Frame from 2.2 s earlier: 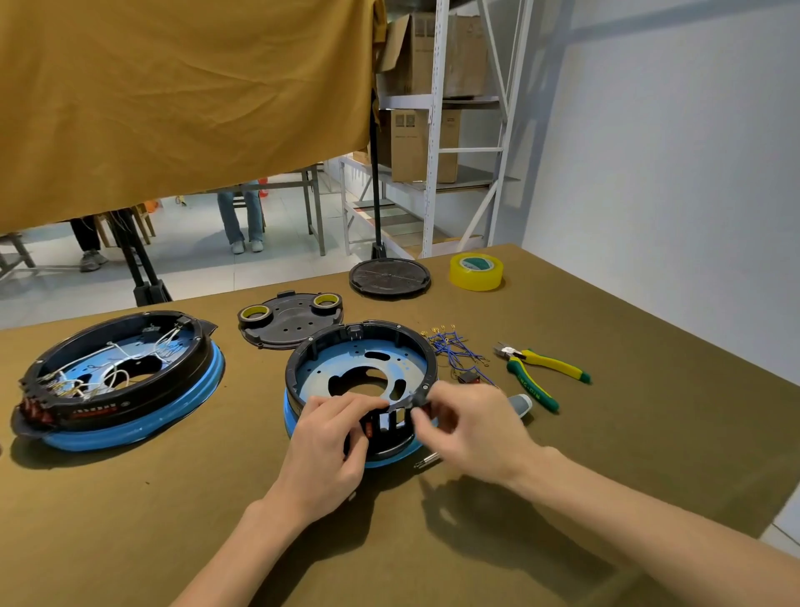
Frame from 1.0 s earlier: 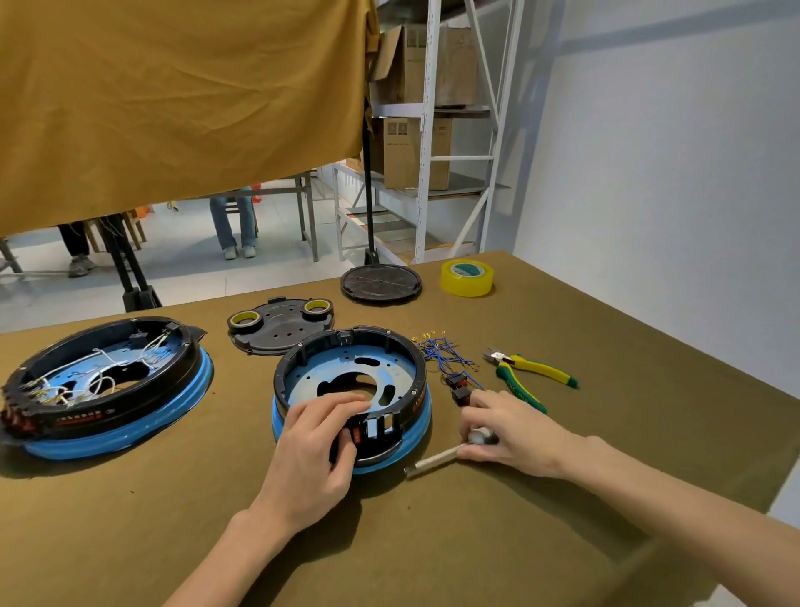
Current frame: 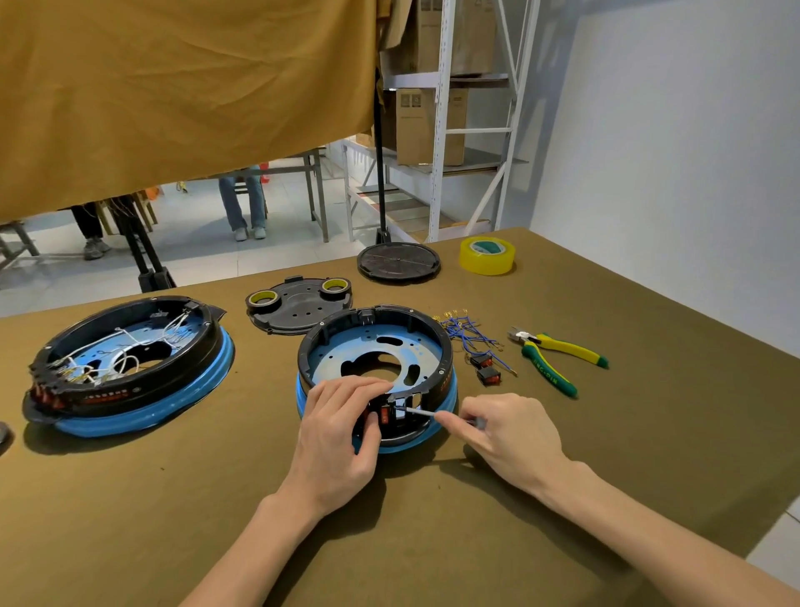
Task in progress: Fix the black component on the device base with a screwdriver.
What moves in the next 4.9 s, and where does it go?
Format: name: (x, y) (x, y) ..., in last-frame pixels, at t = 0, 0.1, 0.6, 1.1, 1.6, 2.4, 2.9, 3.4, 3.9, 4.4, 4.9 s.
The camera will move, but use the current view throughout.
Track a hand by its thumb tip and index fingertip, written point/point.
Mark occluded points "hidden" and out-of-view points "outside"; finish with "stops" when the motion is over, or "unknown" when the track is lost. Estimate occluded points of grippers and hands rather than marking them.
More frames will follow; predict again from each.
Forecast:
screwdriver with gray and white handle: (475, 422) (467, 422) (450, 413) (431, 411) (439, 408) (449, 404) (473, 404) (465, 403) (480, 395) (490, 404) (496, 389)
left hand: (377, 418)/(391, 384) (377, 419)/(391, 386) (378, 419)/(390, 384) (386, 417)/(393, 389) (387, 416)/(391, 399) stops
right hand: (442, 411)/(471, 434) (443, 409)/(470, 433) (440, 398)/(474, 419) (433, 398)/(473, 415) (434, 403)/(459, 430) (419, 407)/(430, 422) (419, 406)/(429, 422) (418, 411)/(429, 422) (418, 411)/(443, 420) (415, 411)/(447, 421) (405, 407)/(429, 359)

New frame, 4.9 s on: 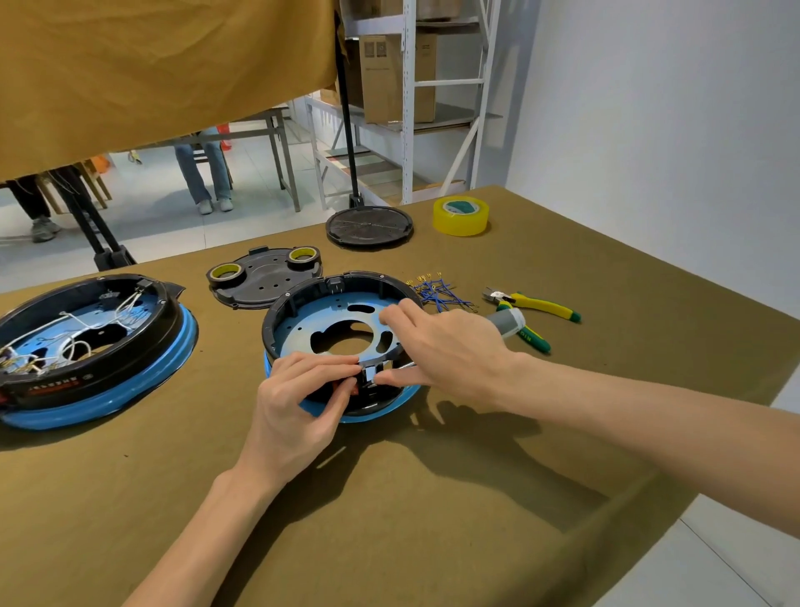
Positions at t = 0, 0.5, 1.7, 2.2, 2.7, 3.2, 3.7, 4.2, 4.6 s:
screwdriver with gray and white handle: (445, 350) (424, 326) (421, 316) (427, 331) (429, 318) (425, 319) (471, 359) (473, 376) (477, 374)
small black and red rocker switch: (339, 383) (339, 383) (339, 383) (339, 383) (339, 383) (339, 383) (339, 383) (339, 383) (356, 387)
left hand: (354, 384)/(357, 367) (349, 384)/(357, 364) (347, 387)/(359, 378) (347, 390)/(358, 381) (354, 386)/(363, 362) (351, 384)/(364, 364) (351, 383)/(364, 363) (352, 382)/(363, 362) (338, 383)/(364, 365)
right hand: (377, 374)/(400, 324) (367, 376)/(397, 345) (371, 364)/(417, 338) (362, 361)/(410, 347) (366, 369)/(409, 341) (368, 378)/(404, 351) (424, 378)/(445, 342) (417, 372)/(431, 370) (337, 402)/(369, 394)

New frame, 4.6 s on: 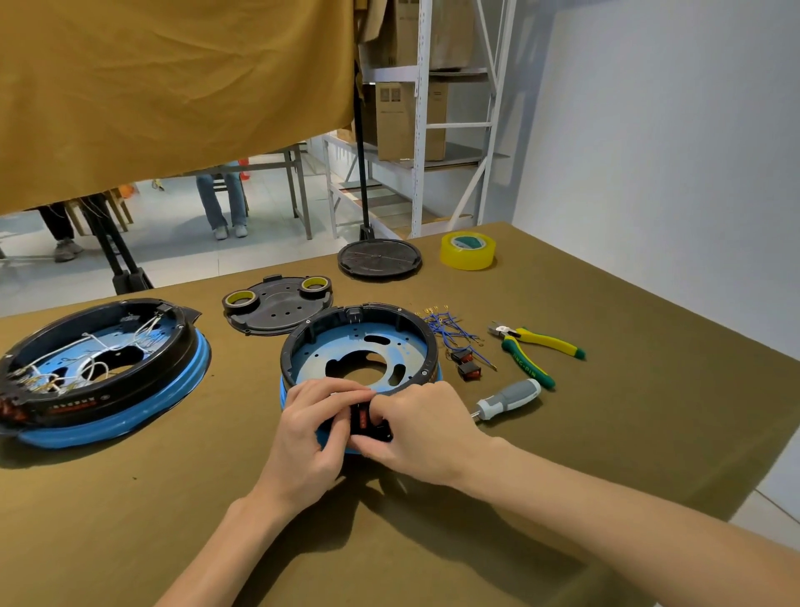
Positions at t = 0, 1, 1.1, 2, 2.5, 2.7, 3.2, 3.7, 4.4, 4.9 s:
screwdriver with gray and white handle: (480, 413) (480, 413) (480, 413) (480, 413) (486, 424) (484, 417) (444, 411) (430, 381) (430, 366) (418, 364)
small black and red rocker switch: (365, 418) (486, 365) (484, 369) (471, 386) (466, 377) (466, 377) hidden hidden hidden hidden
left hand: (345, 412)/(371, 395) (359, 409)/(374, 383) (359, 410)/(374, 384) (361, 409)/(373, 384) (357, 411)/(370, 378) (346, 409)/(351, 379) (347, 403)/(354, 375) (342, 397)/(357, 379) (351, 405)/(359, 381) (352, 407)/(359, 381)
right hand: (344, 431)/(375, 425) (480, 375)/(475, 350) (479, 379)/(479, 342) (477, 394)/(470, 367) (453, 436)/(463, 419) (461, 421)/(461, 419) (402, 411)/(425, 412) (395, 379)/(402, 367) (395, 382)/(416, 373) (387, 378)/(421, 370)

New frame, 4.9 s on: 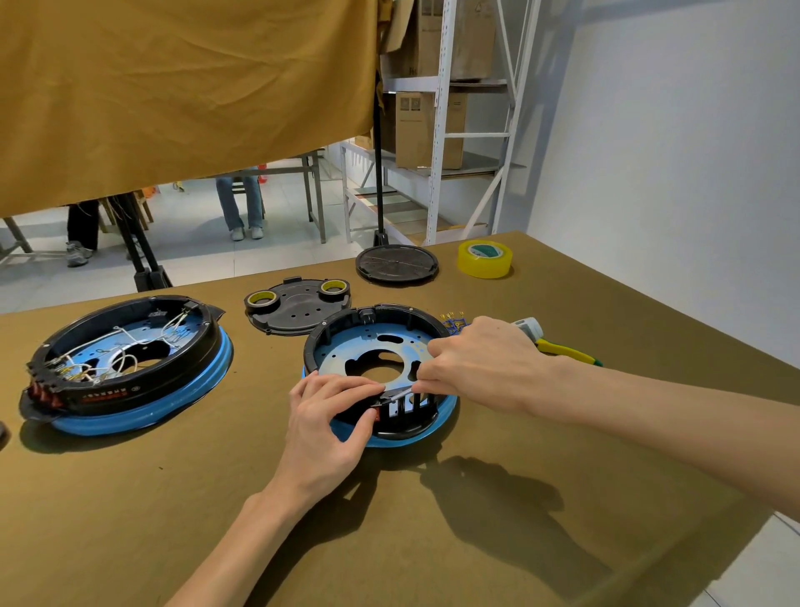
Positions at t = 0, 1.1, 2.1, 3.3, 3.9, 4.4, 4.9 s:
screwdriver with gray and white handle: (455, 365) (426, 353) (439, 359) (442, 364) (434, 366) (456, 388) (470, 425)
right hand: (409, 381)/(442, 374) (415, 367)/(426, 373) (387, 396)/(425, 378) (393, 399)/(416, 376) (394, 402)/(425, 379) (406, 410)/(424, 383) (426, 422)/(441, 420)

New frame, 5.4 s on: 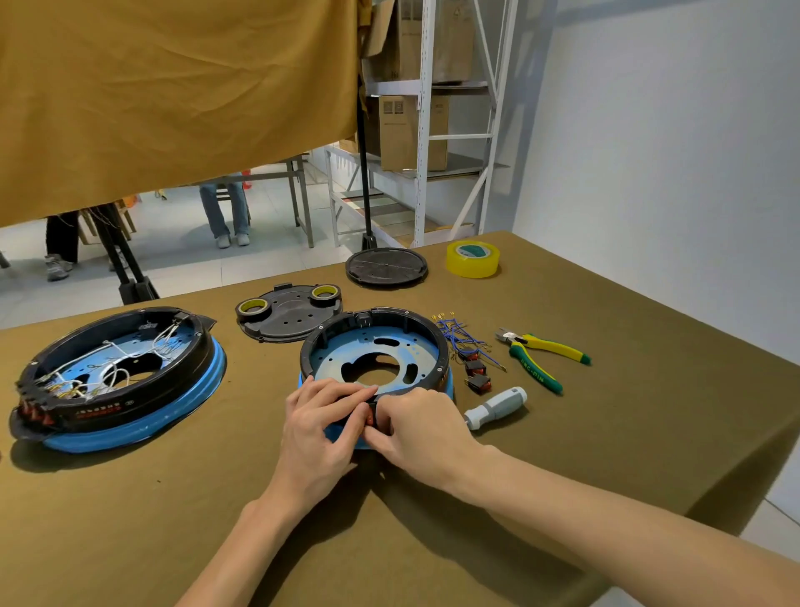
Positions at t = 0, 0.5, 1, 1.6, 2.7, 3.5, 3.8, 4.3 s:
round blue and black device base without wiring: (376, 377) (376, 377) (376, 377) (376, 374) (342, 394) (353, 403) (369, 403) (369, 396)
screwdriver with gray and white handle: (472, 421) (472, 421) (472, 421) (472, 421) (476, 429) (452, 346) (457, 367) (456, 385)
small black and red rocker switch: (374, 411) (453, 362) (494, 361) hidden (483, 361) stops
left hand: (362, 404)/(374, 385) (359, 400)/(373, 385) (360, 402)/(373, 386) (364, 405)/(375, 387) (421, 399)/(397, 404) (359, 440)/(385, 419) (423, 421)/(406, 388) (421, 417)/(413, 383)
right hand: (357, 420)/(376, 426) (452, 370)/(448, 363) (492, 362)/(485, 347) (472, 381)/(484, 380) (439, 412)/(462, 423) (413, 334)/(428, 336) (419, 359)/(422, 357) (423, 364)/(440, 351)

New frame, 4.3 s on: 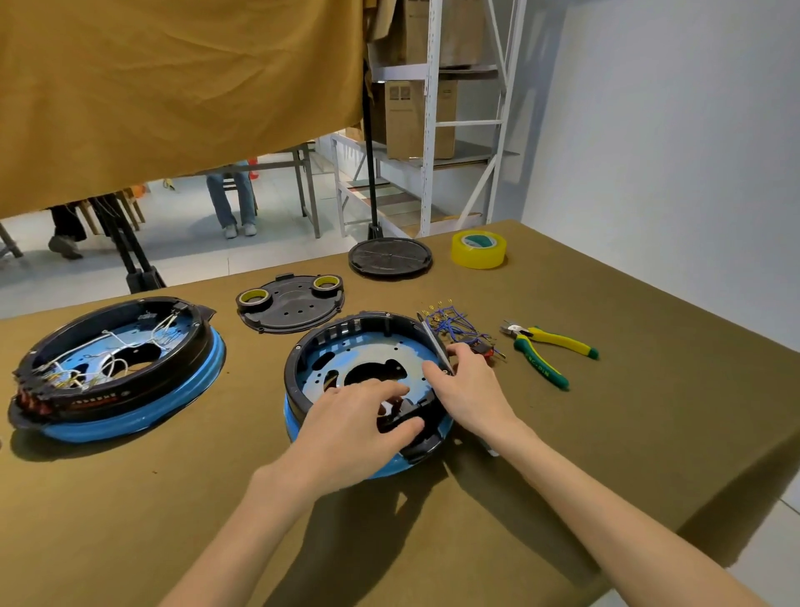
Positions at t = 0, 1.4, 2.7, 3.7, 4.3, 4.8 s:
screwdriver with gray and white handle: (458, 379) (456, 378) (461, 378) (456, 445) (458, 440) (455, 433)
left hand: (419, 412)/(412, 377) (414, 403)/(411, 390) (411, 396)/(410, 381) (408, 400)/(416, 382) stops
right hand: (424, 357)/(442, 344) (425, 357)/(439, 344) (434, 350)/(448, 369) (423, 418)/(444, 453) (427, 419)/(440, 437) (425, 414)/(437, 436)

